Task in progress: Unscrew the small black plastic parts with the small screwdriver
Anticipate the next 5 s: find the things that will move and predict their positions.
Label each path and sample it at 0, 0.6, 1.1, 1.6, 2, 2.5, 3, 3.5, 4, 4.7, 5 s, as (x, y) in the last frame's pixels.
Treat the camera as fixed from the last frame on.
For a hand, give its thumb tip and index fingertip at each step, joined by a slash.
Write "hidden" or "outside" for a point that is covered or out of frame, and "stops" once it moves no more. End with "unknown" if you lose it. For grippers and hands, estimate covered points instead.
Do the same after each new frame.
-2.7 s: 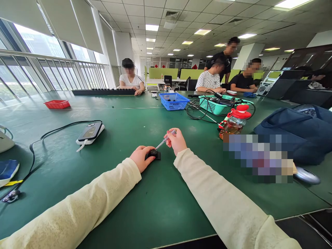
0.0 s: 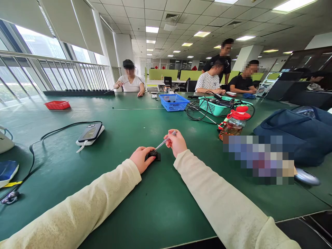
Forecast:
small black insert with metal contacts: hidden hidden (156, 163) (162, 170) stops
right hand: (166, 130)/(170, 133) (167, 130)/(171, 133) (162, 133)/(167, 135) (169, 130)/(172, 132) (164, 133)/(166, 133) (155, 139)/(158, 138) (157, 137)/(158, 136) stops

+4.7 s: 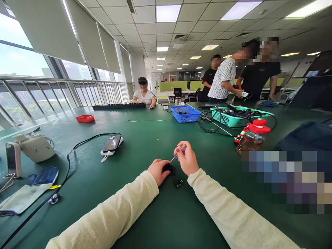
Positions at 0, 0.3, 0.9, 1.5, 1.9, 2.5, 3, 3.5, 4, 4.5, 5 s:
left hand: (168, 172)/(171, 163) (168, 172)/(171, 164) (169, 173)/(170, 163) (168, 172)/(170, 163) (169, 171)/(170, 164) (170, 171)/(170, 167) (169, 170)/(171, 163) (169, 169)/(172, 164) (169, 168)/(172, 164) (167, 165)/(172, 160) (159, 163)/(164, 160)
right hand: (177, 148)/(178, 147) (176, 150)/(177, 148) (171, 153)/(170, 145) (175, 152)/(171, 146) (171, 154)/(169, 147) (172, 155)/(170, 148) (179, 152)/(177, 145) (177, 155)/(174, 149) (170, 155)/(170, 150) (174, 156)/(173, 150) (182, 150)/(182, 144)

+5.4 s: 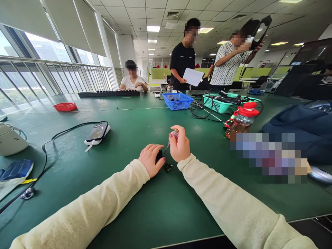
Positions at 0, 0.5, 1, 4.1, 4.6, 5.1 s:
black plastic housing: (159, 156) (162, 157) (158, 160) (60, 168) (59, 167) (61, 170)
small black insert with metal contacts: (169, 167) (165, 165) (163, 163) (68, 167) (68, 167) hidden
left hand: (163, 158)/(163, 147) (163, 159)/(168, 157) (159, 164)/(161, 160) (49, 163)/(56, 156) (48, 166)/(61, 157) (57, 161)/(61, 160)

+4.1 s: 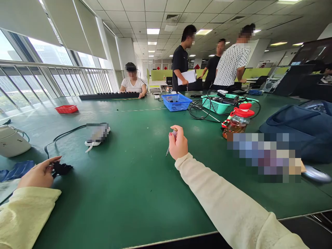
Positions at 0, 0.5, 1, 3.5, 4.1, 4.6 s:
small black insert with metal contacts: (69, 168) (69, 167) hidden (50, 166) hidden hidden
left hand: (51, 164)/(57, 157) (50, 167)/(62, 158) (58, 162)/(62, 160) (48, 169)/(52, 156) (63, 164)/(72, 156) (62, 163)/(68, 156)

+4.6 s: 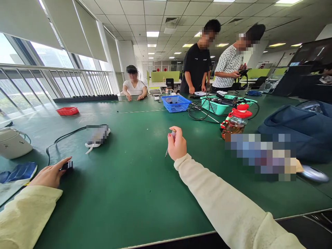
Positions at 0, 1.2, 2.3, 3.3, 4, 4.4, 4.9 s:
small silver screwdriver: (170, 144) (170, 145) (168, 143) (167, 146) (163, 146) stops
black plastic housing: (66, 166) hidden (160, 163) stops
right hand: (171, 135)/(170, 130) (170, 135)/(169, 130) (162, 135)/(169, 143) (160, 135)/(167, 144) (162, 137)/(157, 134) (159, 137)/(158, 133) (162, 135)/(160, 128)

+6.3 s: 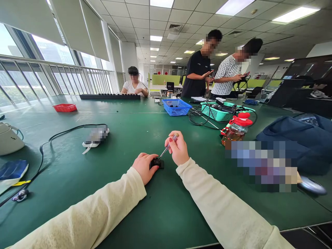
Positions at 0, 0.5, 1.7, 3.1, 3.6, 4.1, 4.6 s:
right hand: (170, 137)/(170, 138) (167, 138)/(168, 137) (165, 138)/(168, 124) (168, 136)/(171, 126) (167, 136)/(170, 129) (170, 136)/(174, 132) (167, 138)/(170, 130)

